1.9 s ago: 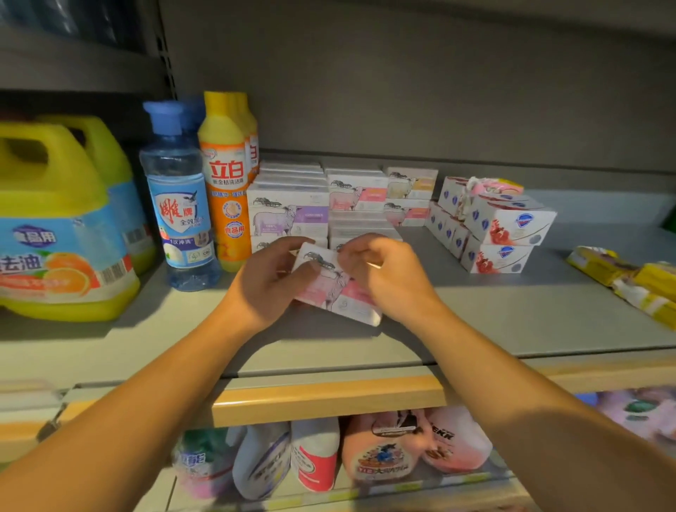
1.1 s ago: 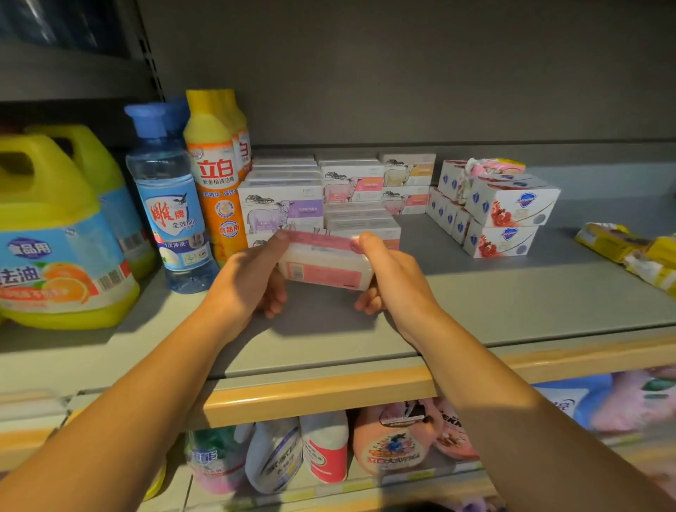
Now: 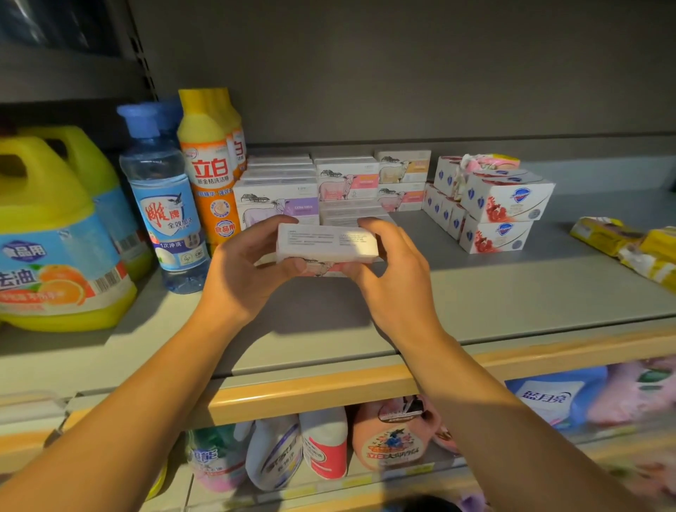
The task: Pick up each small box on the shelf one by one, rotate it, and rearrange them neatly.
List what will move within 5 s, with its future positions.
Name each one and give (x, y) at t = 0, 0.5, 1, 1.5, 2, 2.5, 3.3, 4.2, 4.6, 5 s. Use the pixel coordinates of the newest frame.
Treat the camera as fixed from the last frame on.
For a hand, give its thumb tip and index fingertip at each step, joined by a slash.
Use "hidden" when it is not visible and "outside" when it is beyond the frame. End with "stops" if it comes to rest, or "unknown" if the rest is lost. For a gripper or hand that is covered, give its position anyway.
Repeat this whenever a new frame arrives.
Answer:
white and pink cow-print soap box: (327, 248) (326, 262) (372, 181) (350, 185) stops
white and orange cow-print soap box: (402, 167) (402, 167) (402, 167) (402, 167) (402, 167) (402, 167) (396, 153) (404, 124) (308, 262) (297, 256)
left hand: (306, 263)/(302, 222) (313, 267)/(311, 229) (332, 290)/(319, 288) (330, 291)/(321, 277) (329, 288)/(320, 283) (316, 275)/(316, 272) (317, 278)/(318, 274) (319, 274)/(314, 266) (299, 245)/(312, 240) (291, 242)/(299, 244)
right hand: (343, 263)/(357, 221) (328, 278)/(335, 231) (380, 198)/(386, 159) (354, 188)/(350, 163) (363, 176)/(369, 153) (372, 171)/(371, 156) (404, 140)/(398, 138) (406, 133)/(418, 110) (321, 261)/(317, 232) (329, 298)/(334, 231)

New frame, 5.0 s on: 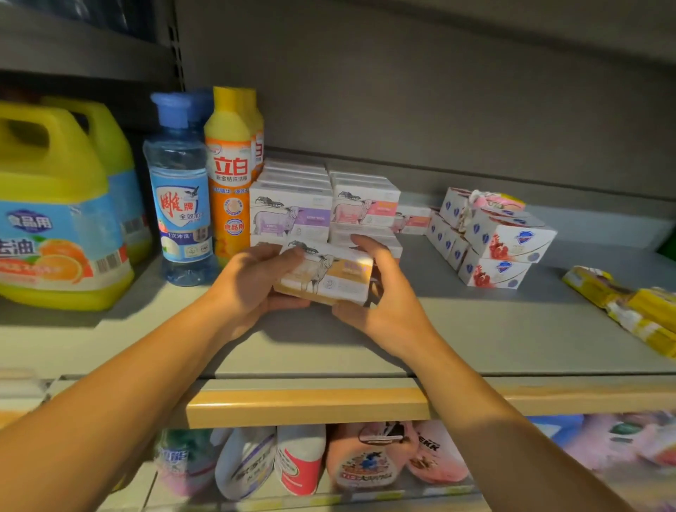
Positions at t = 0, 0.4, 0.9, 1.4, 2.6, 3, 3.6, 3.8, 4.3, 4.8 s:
white and orange cow-print soap box: (323, 272) (348, 271) (342, 271) (351, 264) (388, 235) (368, 213) stops
left hand: (301, 251)/(308, 253) (317, 259)/(317, 259) (305, 252)/(288, 296) (322, 272)/(326, 255) (323, 301)/(319, 281) (326, 306)/(322, 289) (323, 306)/(319, 289) (324, 306)/(319, 289) (347, 300)/(343, 281) (447, 269)/(444, 251)
right hand: (332, 312)/(346, 246) (378, 251)/(352, 269) (388, 241)/(347, 280) (385, 246)/(365, 258) (402, 250)/(406, 216) (374, 214)/(378, 185) (364, 212)/(381, 195) (365, 210)/(388, 189) (450, 291)/(458, 265) (526, 307)/(540, 296)

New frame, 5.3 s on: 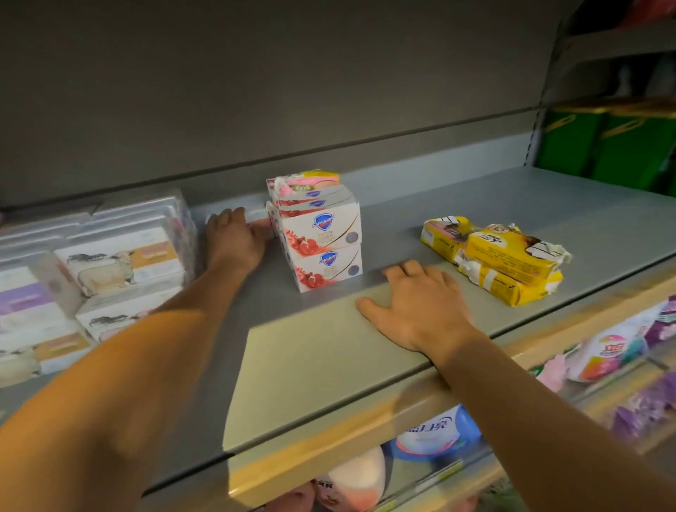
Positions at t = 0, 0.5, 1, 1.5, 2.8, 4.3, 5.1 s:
white and pink cow-print soap box: (251, 225) (252, 236) (257, 247) (269, 303) (123, 358) (150, 371) (121, 269)
left hand: (254, 224)/(239, 211) (248, 235)/(242, 227) (265, 252)/(256, 239) (273, 318)/(273, 288) (48, 336)/(95, 352) (115, 383)/(112, 372) (64, 407)/(70, 377)
right hand: (360, 296)/(384, 271) (361, 295)/(383, 269) (362, 295)/(384, 267) (363, 294)/(386, 272) (157, 344)/(166, 324) (164, 386)/(153, 326) (123, 266)/(116, 234)

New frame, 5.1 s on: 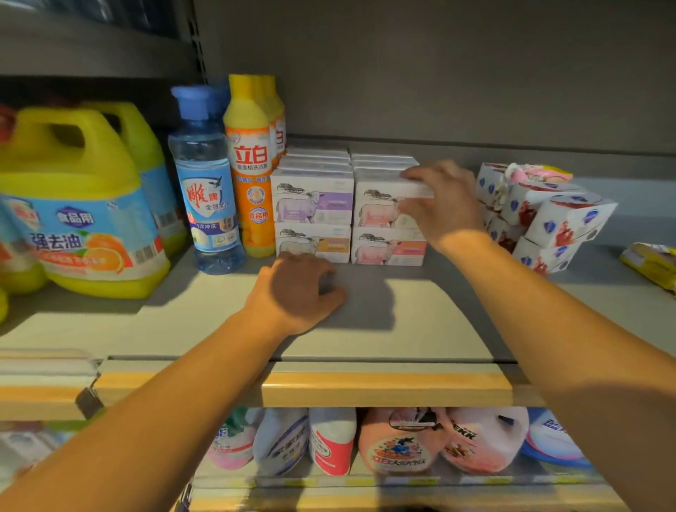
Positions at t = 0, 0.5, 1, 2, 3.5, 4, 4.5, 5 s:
white pomegranate Safeguard soap box: (573, 217) (573, 217) (573, 217) (573, 217) (520, 256) (534, 248) (526, 259) (523, 272)
left hand: (343, 288)/(332, 270) (342, 288)/(333, 269) (342, 287)/(334, 269) (535, 242)/(517, 224) (504, 246)/(495, 231) (496, 256)/(505, 212) (492, 267)/(498, 232) (493, 255)/(488, 270)
right hand: (400, 201)/(401, 175) (403, 231)/(425, 213) (391, 220)/(427, 219) (592, 232)/(618, 206) (551, 265)/(558, 234) (544, 272)/(567, 240) (544, 268)/(559, 239) (554, 258)/(539, 269)

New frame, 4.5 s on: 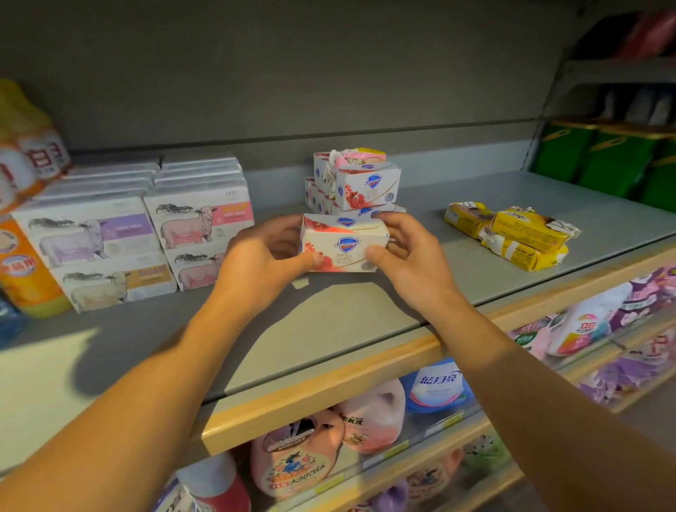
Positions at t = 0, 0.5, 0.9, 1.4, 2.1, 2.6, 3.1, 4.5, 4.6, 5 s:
white pomegranate Safeguard soap box: (344, 244) (346, 257) (332, 263) (301, 252) (275, 200) (268, 192) (261, 197) stops
white pomegranate Safeguard soap box: (370, 185) (370, 185) (370, 185) (370, 185) (370, 185) (370, 185) (370, 185) (260, 277) (252, 271) (254, 267)
left hand: (318, 259)/(315, 222) (316, 246)/(318, 262) (297, 267)/(294, 248) (257, 303)/(229, 312) (253, 300)/(238, 303) (250, 304)/(243, 291) (246, 300)/(222, 315) (227, 268)/(228, 244) (217, 263)/(225, 254) (198, 238)/(227, 269)
right hand: (365, 248)/(371, 218) (371, 237)/(364, 249) (345, 265)/(347, 231) (317, 248)/(307, 221) (277, 203)/(275, 185) (271, 196)/(268, 180) (310, 222)/(305, 211) (259, 273)/(256, 249) (253, 286)/(257, 238) (270, 253)/(271, 247)

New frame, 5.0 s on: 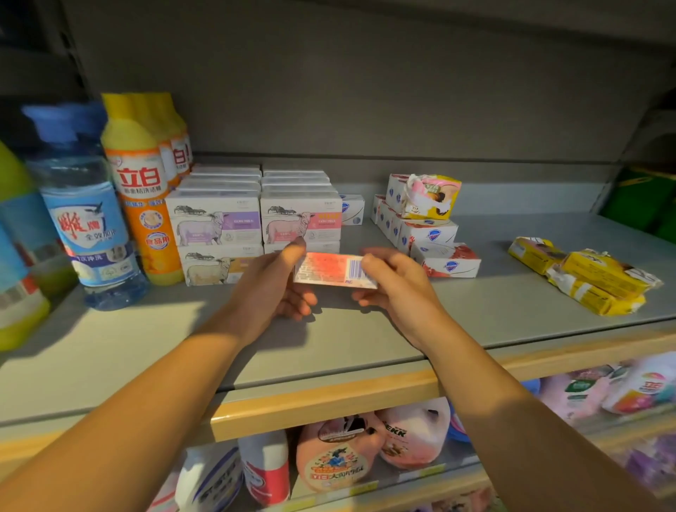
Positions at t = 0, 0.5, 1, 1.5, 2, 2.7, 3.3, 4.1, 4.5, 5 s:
white pomegranate Safeguard soap box: (336, 270) (339, 267) (346, 252) (373, 275) (372, 251) (347, 217) (354, 217) stops
white pomegranate Safeguard soap box: (448, 261) (448, 261) (448, 261) (448, 261) (448, 261) (448, 261) (436, 260) (372, 305) (352, 288) (335, 278)
left hand: (302, 239)/(318, 269) (313, 254)/(316, 247) (315, 263)/(315, 225) (332, 290)/(323, 272) (335, 304)/(325, 301) (330, 296)/(320, 295) (333, 298)/(329, 295) (322, 268)/(316, 303) (319, 267)/(329, 276) (300, 246)/(312, 270)
right hand: (361, 260)/(356, 255) (358, 276)/(363, 239) (362, 268)/(372, 234) (381, 272)/(376, 243) (377, 252)/(370, 222) (343, 217)/(339, 201) (412, 239)/(415, 230) (388, 291)/(393, 291) (365, 296)/(379, 263) (359, 297)/(368, 243)

